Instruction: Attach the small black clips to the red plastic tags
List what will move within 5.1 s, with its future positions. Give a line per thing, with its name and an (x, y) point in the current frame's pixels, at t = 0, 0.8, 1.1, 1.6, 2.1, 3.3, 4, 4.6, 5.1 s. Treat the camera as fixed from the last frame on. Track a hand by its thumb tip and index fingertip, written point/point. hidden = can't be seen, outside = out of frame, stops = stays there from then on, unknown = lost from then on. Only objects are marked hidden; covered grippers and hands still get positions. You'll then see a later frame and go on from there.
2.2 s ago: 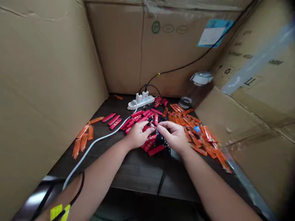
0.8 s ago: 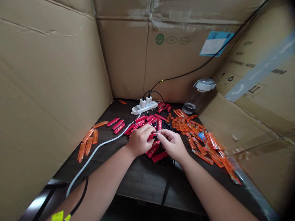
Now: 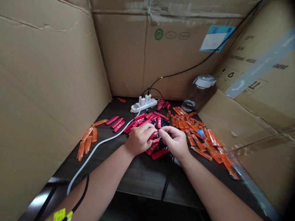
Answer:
red plastic tag: (153, 136) (152, 136) (152, 136) (150, 137) (149, 136) (154, 131) stops
left hand: (150, 134)/(157, 133) (151, 134)/(157, 133) (155, 135)/(159, 133) (156, 136)/(159, 133) (156, 136)/(159, 133) (156, 132)/(161, 126) (158, 133)/(162, 125) (159, 134)/(164, 127) (160, 134)/(165, 126)

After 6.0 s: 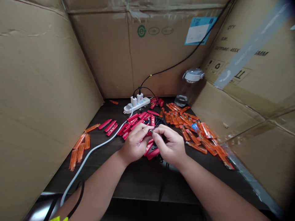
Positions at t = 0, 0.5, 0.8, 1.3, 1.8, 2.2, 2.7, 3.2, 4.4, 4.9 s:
left hand: (151, 135)/(157, 128) (153, 138)/(158, 131) (154, 140)/(160, 134) (154, 139)/(160, 133) (153, 139)/(159, 132) (154, 140)/(160, 133) (153, 139)/(160, 134) (152, 139)/(159, 130) (153, 138)/(159, 129) (153, 137)/(159, 131)
right hand: (155, 134)/(153, 138) (154, 139)/(152, 141) (154, 142)/(155, 144) (157, 139)/(156, 142) (155, 139)/(155, 142) (155, 140)/(155, 143) (157, 139)/(157, 144) (156, 136)/(155, 140) (157, 134)/(156, 138) (156, 132)/(156, 138)

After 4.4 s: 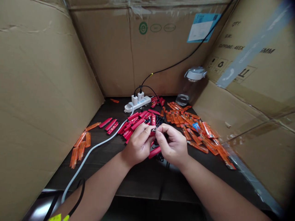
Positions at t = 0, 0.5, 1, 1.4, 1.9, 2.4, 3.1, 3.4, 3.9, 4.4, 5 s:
red plastic tag: (152, 133) (152, 133) (152, 133) (151, 133) (151, 133) (151, 133) (143, 124) (141, 126) (144, 129) stops
small black clip: (154, 130) (154, 130) (154, 130) (154, 130) (154, 129) (154, 130) (157, 127) (156, 121) (155, 122) (158, 121) (156, 123)
left hand: (154, 136)/(159, 128) (154, 135)/(160, 130) (154, 135)/(160, 130) (154, 136)/(160, 130) (154, 135)/(159, 129) (154, 135)/(160, 130) (148, 125)/(149, 121) (146, 125)/(149, 123) (150, 129)/(151, 123) (148, 127)/(148, 120) (147, 129)/(149, 120)
right hand: (157, 133)/(157, 136) (157, 131)/(157, 136) (156, 131)/(156, 135) (155, 132)/(156, 135) (155, 131)/(155, 136) (156, 131)/(156, 136) (162, 131)/(159, 125) (157, 124)/(158, 121) (157, 126)/(157, 121) (160, 124)/(161, 119) (158, 124)/(156, 121)

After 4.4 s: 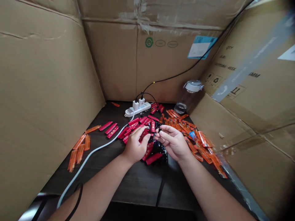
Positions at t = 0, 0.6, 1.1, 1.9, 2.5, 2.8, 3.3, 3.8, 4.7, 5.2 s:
red plastic tag: (144, 134) (145, 135) (149, 137) (143, 138) (136, 136) (136, 137) (136, 134) stops
small black clip: (159, 129) (157, 130) (153, 133) (151, 135) hidden hidden hidden hidden hidden hidden
left hand: (149, 134)/(149, 127) (148, 135)/(150, 127) (151, 138)/(154, 129) (153, 137)/(153, 139) (140, 133)/(137, 139) (139, 130)/(138, 137) (138, 125)/(140, 131) (135, 123)/(139, 129) (135, 123)/(138, 129) (138, 123)/(141, 129)
right hand: (160, 132)/(161, 127) (158, 131)/(156, 128) (155, 135)/(155, 132) (155, 136)/(148, 138) (164, 128)/(157, 129) (158, 135)/(157, 139) (162, 142)/(161, 143) (161, 142)/(157, 142) (159, 137)/(158, 137) (159, 138)/(158, 139)

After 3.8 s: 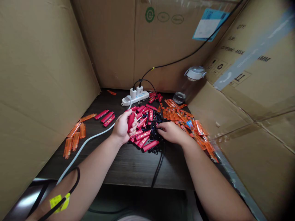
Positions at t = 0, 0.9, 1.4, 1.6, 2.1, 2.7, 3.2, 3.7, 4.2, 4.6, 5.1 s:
red plastic tag: (131, 120) (130, 120) (132, 121) (133, 122) (135, 124) (141, 122) (144, 121) (140, 123) (137, 122) stops
small black clip: hidden hidden hidden hidden (156, 121) (151, 120) (155, 120) (149, 131) (151, 123) stops
left hand: (132, 110)/(136, 117) (132, 110)/(136, 116) (136, 111)/(138, 117) (137, 112)/(140, 117) (140, 114)/(142, 120) (148, 122)/(152, 119) (146, 125)/(149, 116) (155, 126)/(152, 126) (150, 122)/(149, 124) (151, 126)/(152, 128) (149, 123)/(148, 127)
right hand: (158, 130)/(155, 131) (156, 126)/(155, 126) (157, 127)/(155, 128) (157, 125)/(155, 128) (157, 121)/(158, 123) (154, 123)/(153, 120) (155, 121)/(155, 123) (148, 129)/(144, 130) (153, 125)/(153, 123) (151, 128)/(153, 125) (153, 125)/(153, 123)

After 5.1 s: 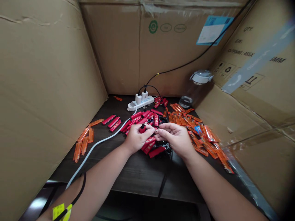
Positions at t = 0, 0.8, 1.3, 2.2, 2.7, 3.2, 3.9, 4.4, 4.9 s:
red plastic tag: (142, 130) (142, 128) (143, 129) (148, 134) stops
left hand: (155, 129)/(154, 133) (156, 128)/(153, 132) (157, 128)/(154, 132) (151, 134)/(155, 134) (149, 136)/(153, 135) (152, 136)/(155, 138) (150, 135)/(152, 138) (150, 135)/(154, 136) (151, 135)/(154, 137)
right hand: (159, 131)/(159, 128) (156, 131)/(156, 134) (156, 130)/(157, 134) (157, 133)/(156, 137) (156, 134)/(156, 138) (156, 134)/(155, 136) (157, 137)/(151, 134) (156, 133)/(154, 135) (157, 131)/(156, 134)

